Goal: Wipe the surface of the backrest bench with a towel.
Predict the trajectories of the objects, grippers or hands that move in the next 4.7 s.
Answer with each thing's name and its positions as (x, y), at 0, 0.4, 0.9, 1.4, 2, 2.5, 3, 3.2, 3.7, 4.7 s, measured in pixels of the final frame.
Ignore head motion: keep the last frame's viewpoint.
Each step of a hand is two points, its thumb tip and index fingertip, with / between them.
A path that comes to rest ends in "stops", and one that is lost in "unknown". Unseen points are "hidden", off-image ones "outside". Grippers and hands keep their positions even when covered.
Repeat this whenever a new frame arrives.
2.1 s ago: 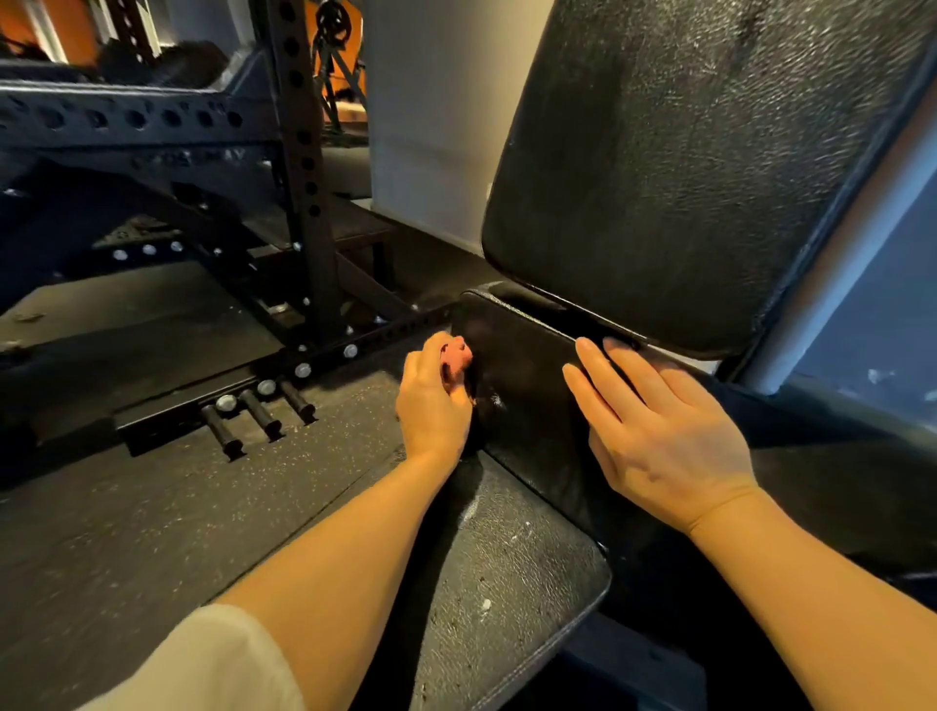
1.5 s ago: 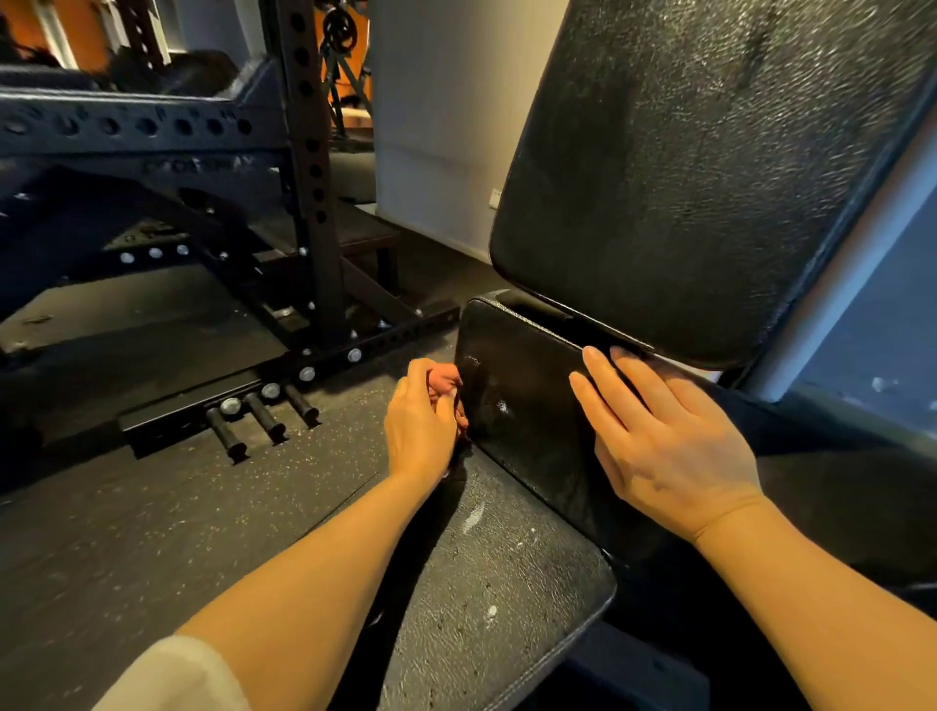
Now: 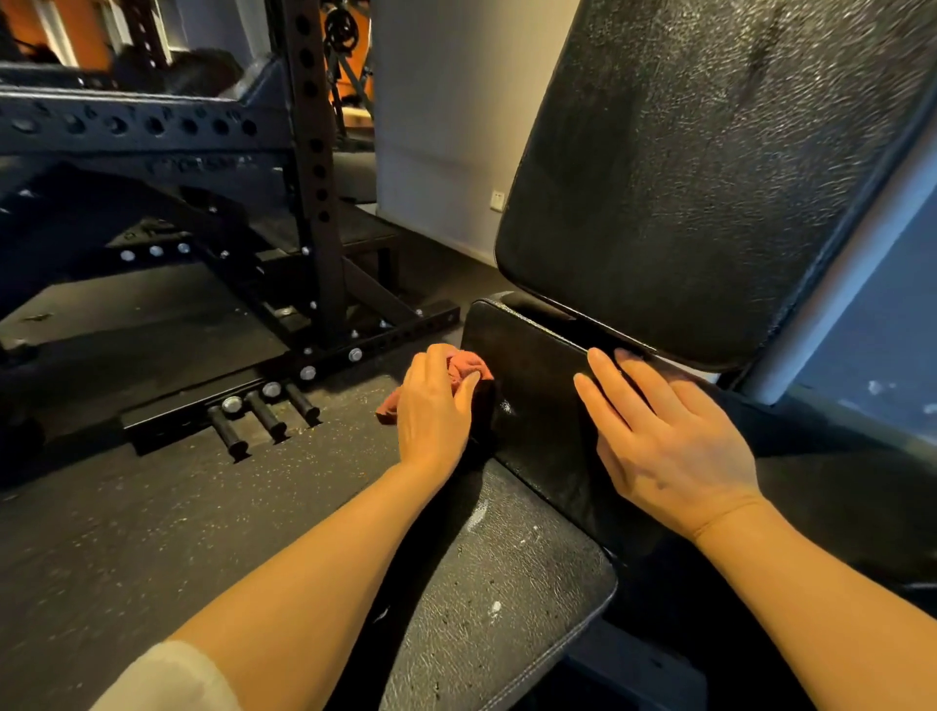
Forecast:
red towel: (458, 371) (454, 387) (457, 366) (465, 361) (510, 390) (514, 413) (503, 421) (475, 405) (444, 383) (569, 469)
left hand: (472, 373)/(459, 363) (448, 369)/(436, 371) (452, 352)/(437, 352) (473, 363)/(461, 355) (516, 405)/(510, 391) (519, 414)/(514, 400) (505, 411)/(490, 402) (468, 384)/(449, 377) (425, 376)/(418, 368) (580, 492)/(573, 463)
right hand: (604, 423)/(592, 370) (605, 424)/(593, 370) (605, 423)/(595, 370) (604, 419)/(594, 368) (603, 418)/(593, 367) (603, 418)/(594, 368) (604, 419)/(594, 368) (603, 420)/(594, 367) (603, 418)/(596, 369) (702, 541)/(676, 449)

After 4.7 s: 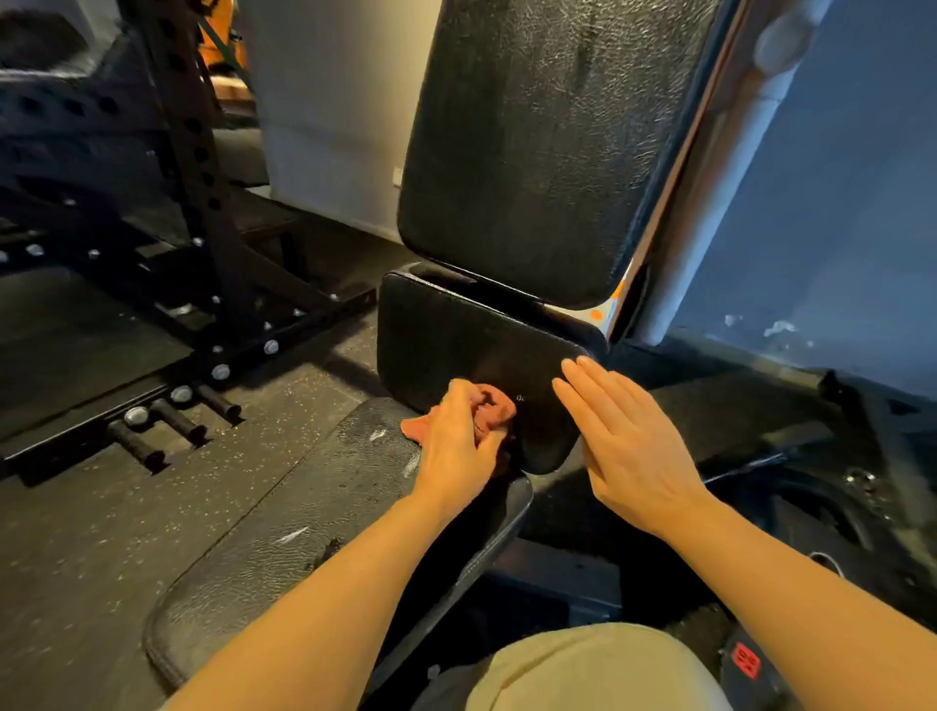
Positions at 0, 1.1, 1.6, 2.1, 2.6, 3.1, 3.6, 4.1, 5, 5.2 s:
red towel: (483, 409) (512, 355) (532, 400) (523, 443) (522, 389) (510, 408) (512, 478) (492, 498) (431, 464) (421, 459)
left hand: (495, 426)/(485, 402) (525, 363)/(509, 346) (528, 395)/(520, 375) (522, 437)/(511, 440) (507, 495)/(486, 440) (497, 506)/(469, 475) (499, 511)/(472, 482) (406, 531)/(394, 505) (343, 513)/(351, 477) (343, 514)/(351, 476)
right hand: (588, 445)/(562, 377) (588, 453)/(566, 379) (608, 486)/(600, 413) (547, 470)/(548, 436) (526, 423)/(510, 393) (519, 458)/(506, 431) (534, 500)/(494, 474) (497, 520)/(472, 469) (404, 464)/(400, 420) (394, 471)/(387, 425)

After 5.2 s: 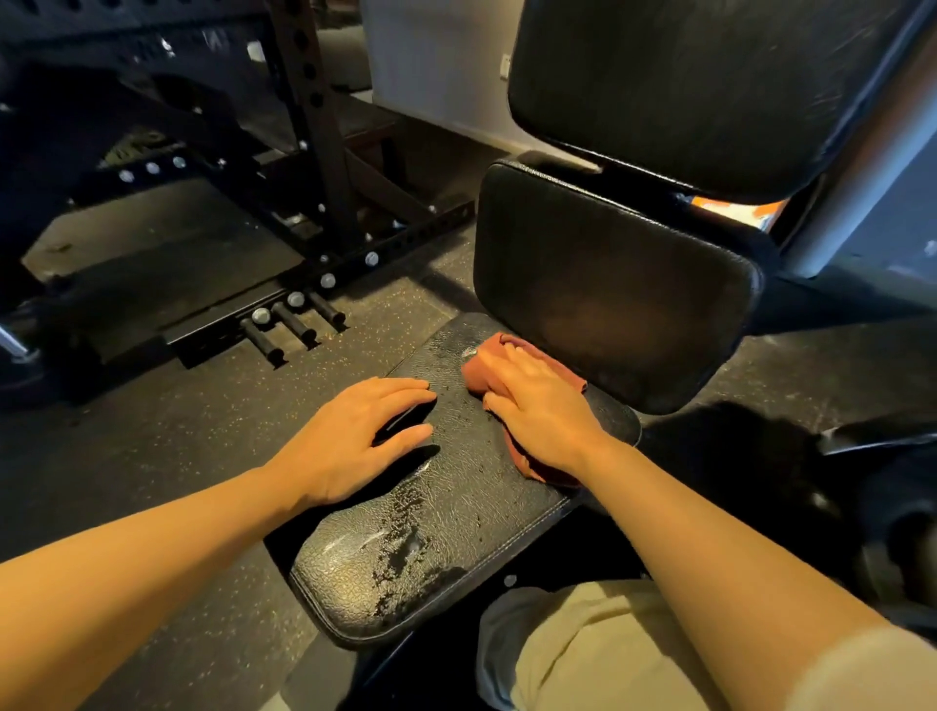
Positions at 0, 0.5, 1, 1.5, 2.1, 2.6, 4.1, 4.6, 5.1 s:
red towel: (515, 381) (485, 367) (481, 403) (453, 346) (467, 360) (488, 354) (491, 368) (470, 333) (546, 389)
right hand: (486, 390)/(480, 341) (458, 370)/(451, 325) (455, 428)/(440, 372) (425, 354)/(415, 321) (440, 373)/(429, 332) (462, 364)/(455, 323) (468, 395)/(460, 351) (451, 352)/(447, 319) (526, 420)/(519, 379)

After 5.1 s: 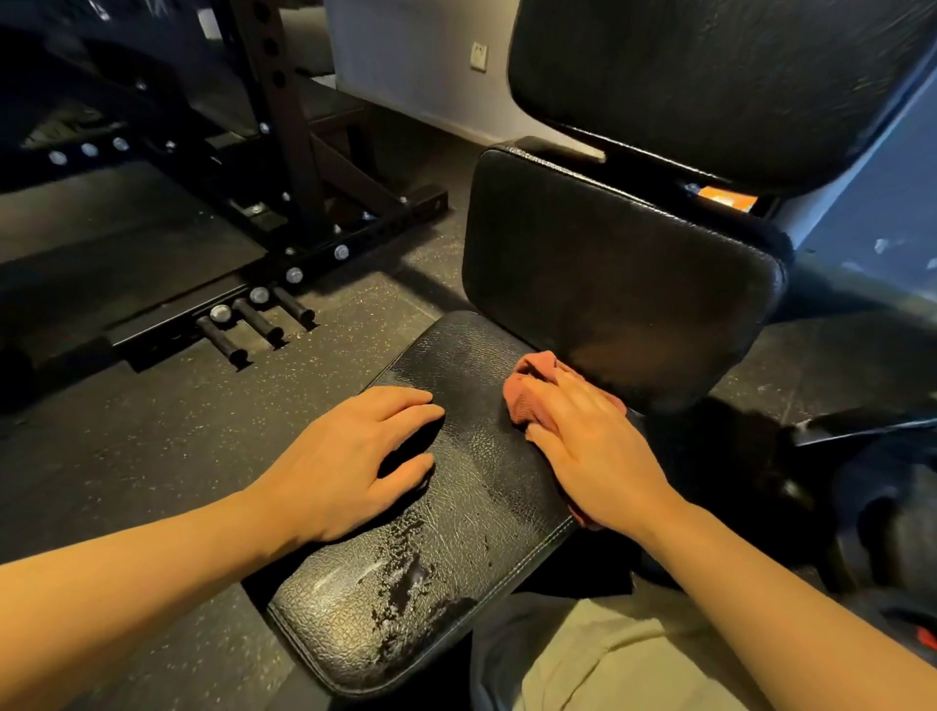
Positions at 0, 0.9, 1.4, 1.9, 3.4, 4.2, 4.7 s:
red towel: (546, 393) (558, 412) (557, 458) (517, 440) (343, 418) (327, 438) (340, 432)
left hand: (433, 455)/(444, 409) (427, 487)/(441, 462) (359, 565)/(363, 497) (350, 554)/(355, 486) (272, 568)/(298, 490) (270, 568)/(298, 493) (270, 565)/(254, 495)
right hand: (527, 427)/(516, 382) (536, 450)/(525, 416) (540, 500)/(517, 459) (491, 468)/(482, 423) (325, 452)/(297, 415) (281, 475)/(271, 440) (320, 465)/(305, 425)

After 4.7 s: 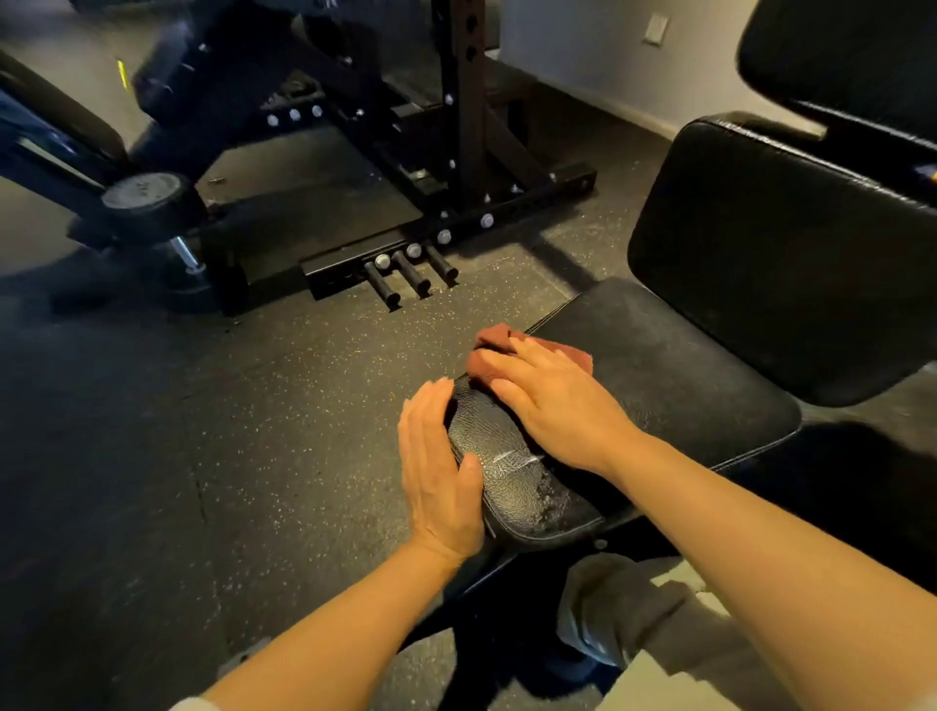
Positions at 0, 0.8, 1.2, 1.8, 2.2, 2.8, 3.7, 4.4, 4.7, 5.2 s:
red towel: (515, 355) (471, 426) (488, 453) (514, 463) (599, 414) (501, 482) (519, 423) (544, 415) (644, 363) (697, 343)
left hand: (469, 432)/(451, 386) (465, 488)/(437, 428) (495, 535)/(463, 448) (490, 523)/(456, 440) (492, 530)/(456, 443) (505, 534)/(454, 447) (489, 504)/(461, 445) (502, 498)/(477, 445) (510, 461)/(507, 419) (591, 415)/(608, 381)
right hand: (500, 375)/(486, 345) (453, 463)/(434, 418) (463, 514)/(447, 468) (479, 464)/(493, 384) (583, 421)/(573, 366) (516, 528)/(477, 499) (533, 478)/(501, 441) (539, 447)/(517, 416) (647, 399)/(615, 372) (683, 379)/(664, 348)

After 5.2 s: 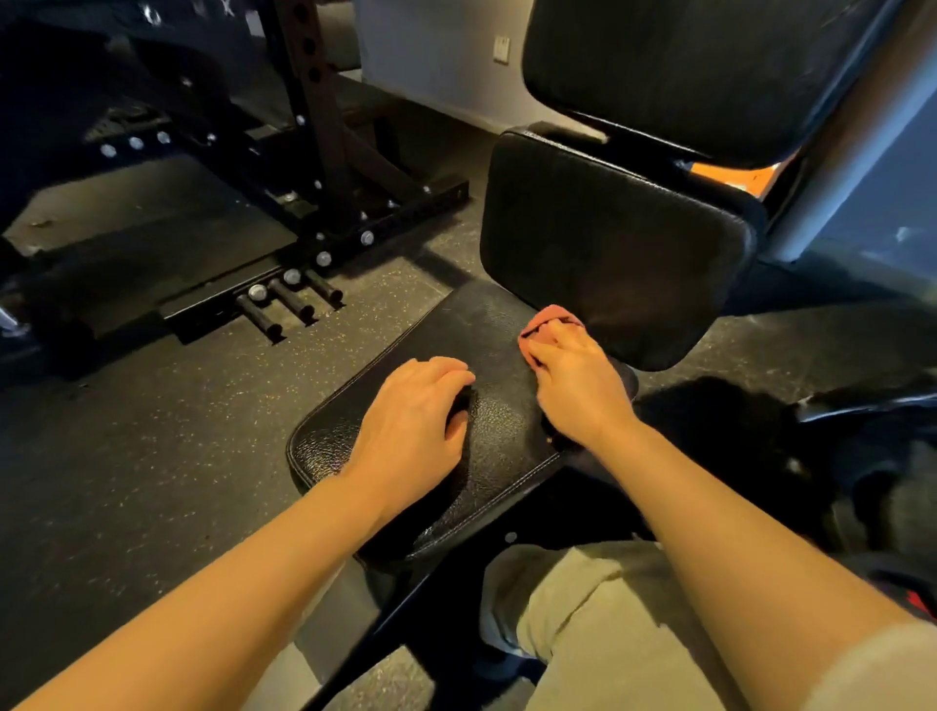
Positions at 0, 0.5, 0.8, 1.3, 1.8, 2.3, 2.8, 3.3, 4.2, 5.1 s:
red towel: (546, 333) (505, 309) (586, 365) (619, 428) (643, 421) (625, 436) (582, 467) (549, 493) (550, 489) (589, 466)
left hand: (456, 419)/(467, 383) (461, 404)/(476, 383) (518, 451)/(539, 431) (575, 453)/(607, 408) (553, 458)/(590, 421) (554, 458)/(592, 420) (460, 509)/(498, 471) (461, 504)/(502, 466) stops
right hand: (539, 368)/(521, 342) (509, 343)/(488, 312) (583, 405)/(563, 369) (628, 424)/(643, 393) (623, 437)/(639, 406) (599, 460)/(613, 416) (545, 487)/(585, 444) (521, 521)/(548, 467) (517, 516)/(548, 463) (556, 500)/(550, 470)

